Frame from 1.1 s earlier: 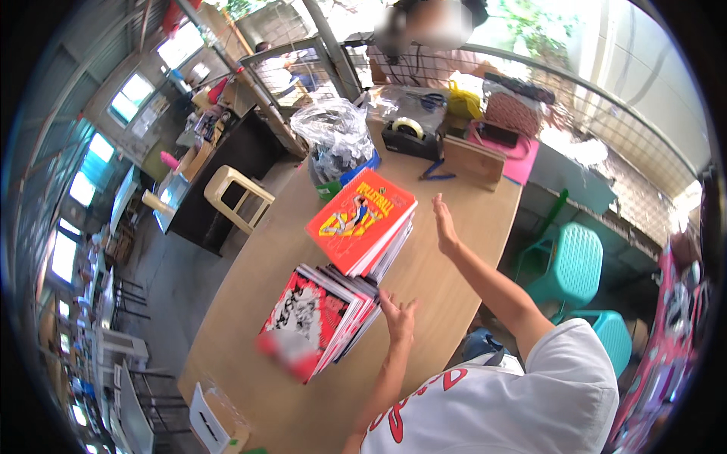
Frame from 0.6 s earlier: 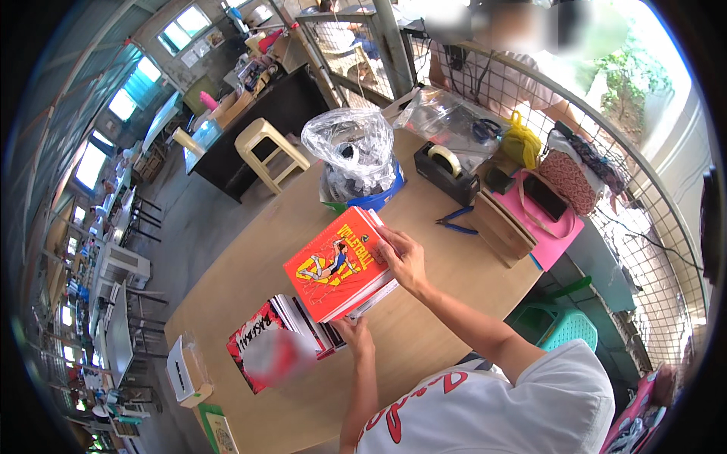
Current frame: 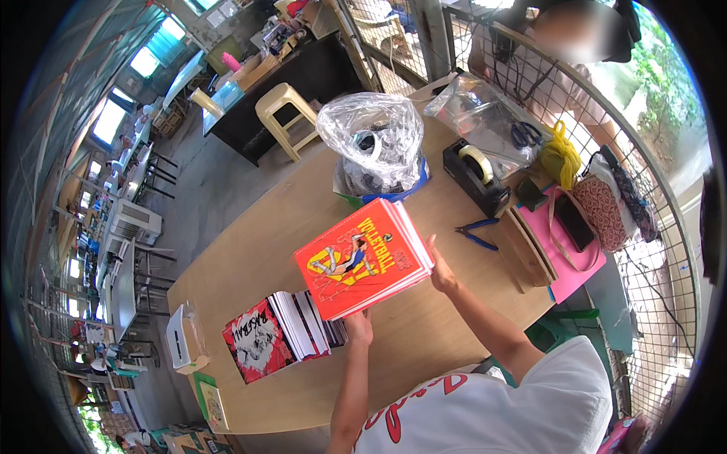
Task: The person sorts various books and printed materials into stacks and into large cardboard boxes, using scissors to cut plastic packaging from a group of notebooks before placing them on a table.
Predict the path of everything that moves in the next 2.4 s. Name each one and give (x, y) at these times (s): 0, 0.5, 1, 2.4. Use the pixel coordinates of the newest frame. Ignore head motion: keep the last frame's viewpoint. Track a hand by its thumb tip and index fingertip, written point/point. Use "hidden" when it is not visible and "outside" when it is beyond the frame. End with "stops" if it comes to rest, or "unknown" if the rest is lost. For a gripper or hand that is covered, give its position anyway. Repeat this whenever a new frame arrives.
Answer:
stack of notebooks with orange volleyball cover: (359, 259) (370, 251) (393, 233) (403, 227)
stack of notebooks with red baseball cover: (268, 336) (268, 336) (268, 336) (277, 309)
left hand: (345, 299)/(350, 290) (350, 293)/(355, 284) (366, 293)/(370, 281) (259, 309)/(279, 294)
right hand: (433, 235)/(410, 237) (439, 236)/(415, 233) (461, 222)/(435, 214) (361, 287)/(368, 259)

